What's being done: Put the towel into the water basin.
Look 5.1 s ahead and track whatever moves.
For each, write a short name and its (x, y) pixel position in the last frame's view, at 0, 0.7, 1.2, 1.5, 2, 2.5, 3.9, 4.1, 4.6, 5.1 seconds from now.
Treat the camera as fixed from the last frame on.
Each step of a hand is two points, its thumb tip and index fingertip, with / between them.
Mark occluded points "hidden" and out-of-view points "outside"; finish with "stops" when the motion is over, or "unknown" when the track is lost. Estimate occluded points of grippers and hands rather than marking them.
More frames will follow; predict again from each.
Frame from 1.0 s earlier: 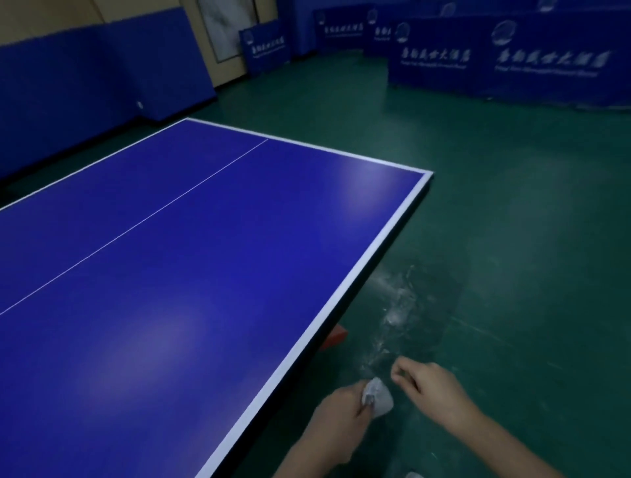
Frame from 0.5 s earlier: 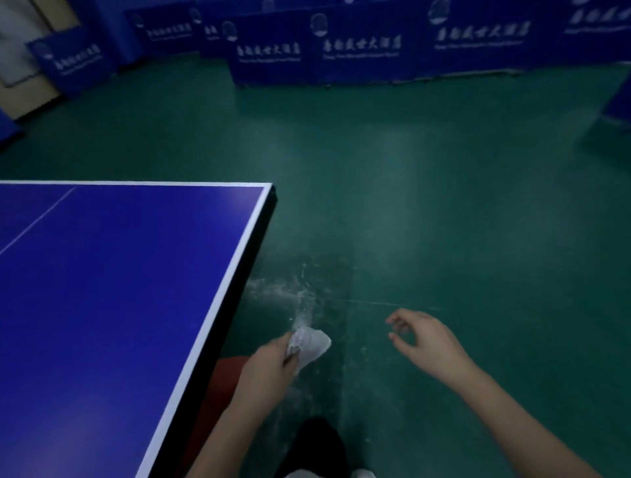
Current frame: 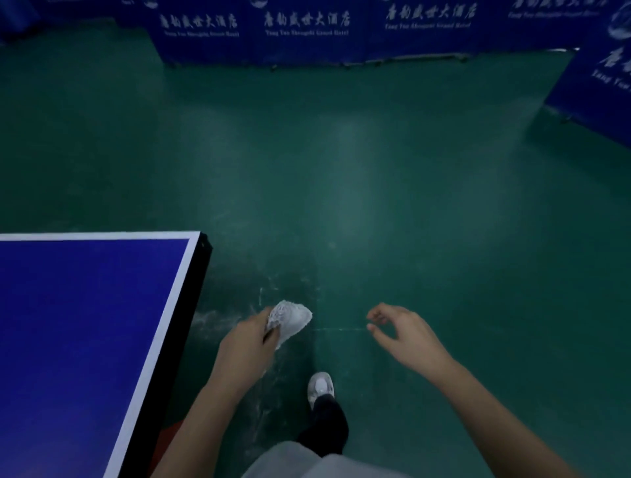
small white towel: (289, 319) (282, 169) (235, 133) (185, 128) (115, 120) (32, 101) outside outside outside outside
left hand: (276, 323)/(280, 304) (276, 169)/(275, 170) (231, 135)/(232, 137) (182, 131)/(186, 133) (110, 121)/(114, 126) (31, 106)/(34, 103) outside outside outside outside
right hand: (369, 326)/(369, 321) (332, 158)/(332, 162) (274, 124)/(273, 127) (213, 113)/(213, 116) (135, 103)/(137, 107) (47, 88)/(48, 91) outside outside outside outside

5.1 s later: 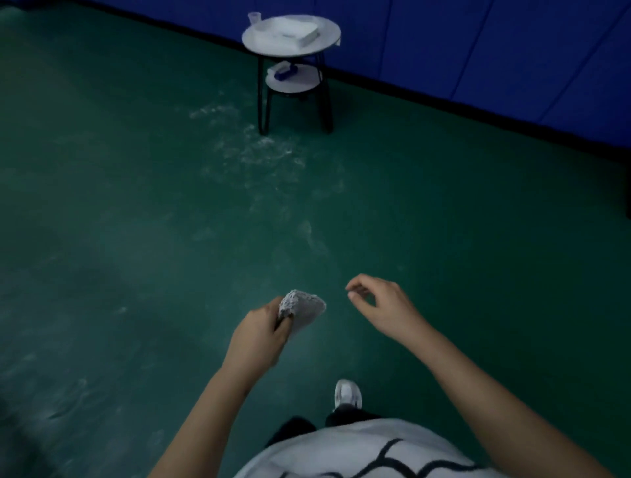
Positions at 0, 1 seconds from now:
small white towel: (302, 309) (258, 80)
left hand: (284, 312)/(284, 315) (249, 78)/(249, 84)
right hand: (350, 295)/(349, 295) (284, 80)/(284, 82)

